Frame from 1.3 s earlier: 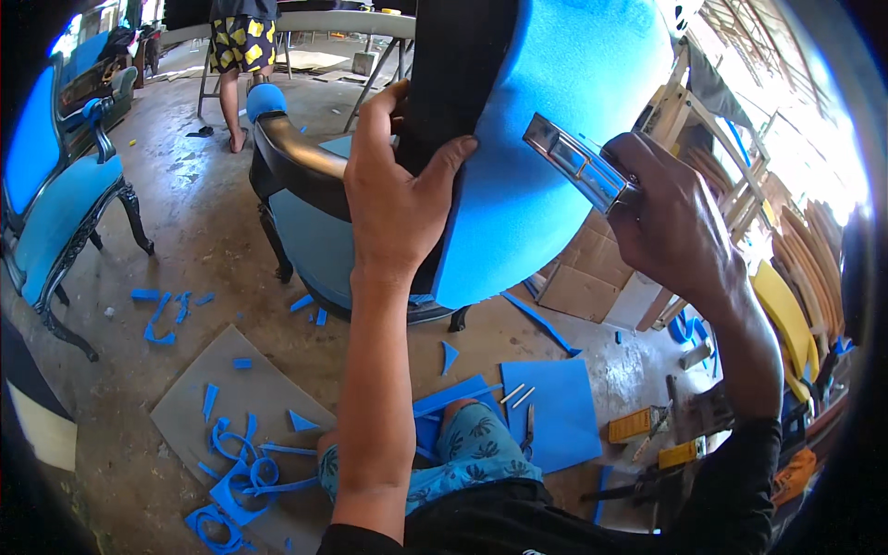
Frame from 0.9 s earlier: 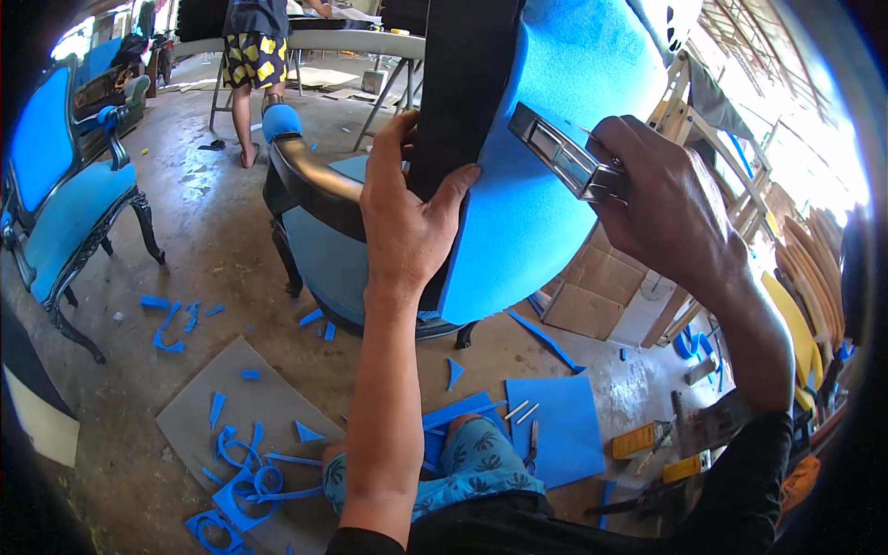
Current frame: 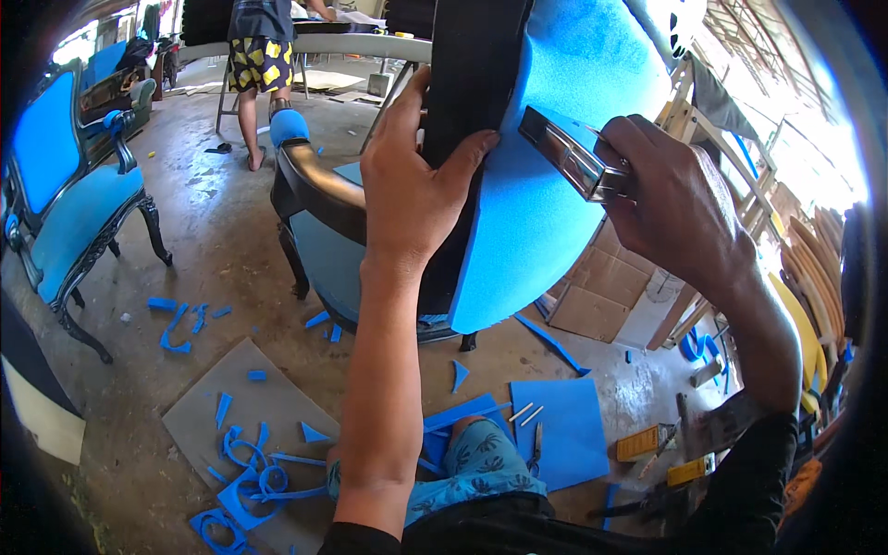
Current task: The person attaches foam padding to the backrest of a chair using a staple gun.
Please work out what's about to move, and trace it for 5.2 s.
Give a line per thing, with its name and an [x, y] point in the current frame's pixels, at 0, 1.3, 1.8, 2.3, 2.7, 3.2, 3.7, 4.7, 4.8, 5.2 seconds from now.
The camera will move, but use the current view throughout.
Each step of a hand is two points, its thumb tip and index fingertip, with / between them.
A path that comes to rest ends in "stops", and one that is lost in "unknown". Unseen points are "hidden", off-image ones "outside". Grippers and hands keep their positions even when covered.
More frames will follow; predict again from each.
metal staple gun: [577, 155] [557, 142] [604, 149] [572, 130] [573, 123] [566, 115] [563, 115] [576, 97] stops
right hand: [618, 188]/[608, 155] [583, 162]/[588, 143] [624, 183]/[626, 156] [601, 164]/[602, 132] [594, 154]/[594, 123] [591, 142]/[594, 115] [583, 124]/[591, 113] [609, 125]/[607, 96] stops

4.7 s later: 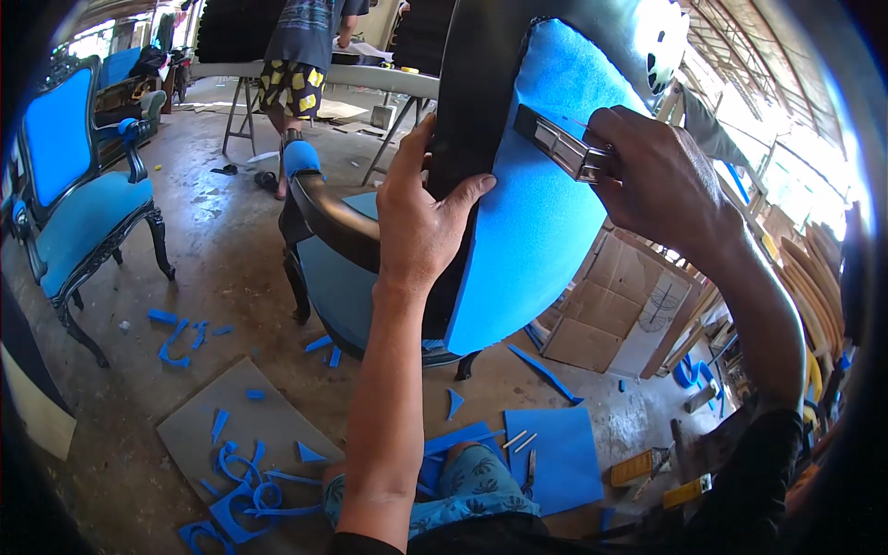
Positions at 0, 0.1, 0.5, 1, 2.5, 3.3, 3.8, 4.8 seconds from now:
metal staple gun: [566, 144] [565, 144] [566, 143] [564, 139] [566, 120] [555, 463] [630, 341] [563, 184]
left hand: [491, 180]/[444, 118] [492, 180]/[445, 119] [498, 180]/[444, 119] [492, 182]/[449, 123] [492, 177]/[445, 121] [467, 163]/[432, 125] [503, 160]/[453, 124] [484, 162]/[439, 107]
right hand: [594, 168]/[593, 142] [593, 166]/[592, 141] [596, 164]/[593, 141] [592, 158]/[596, 145] [590, 142]/[600, 129] [555, 451]/[545, 453] [623, 362]/[619, 351] [597, 218]/[589, 181]

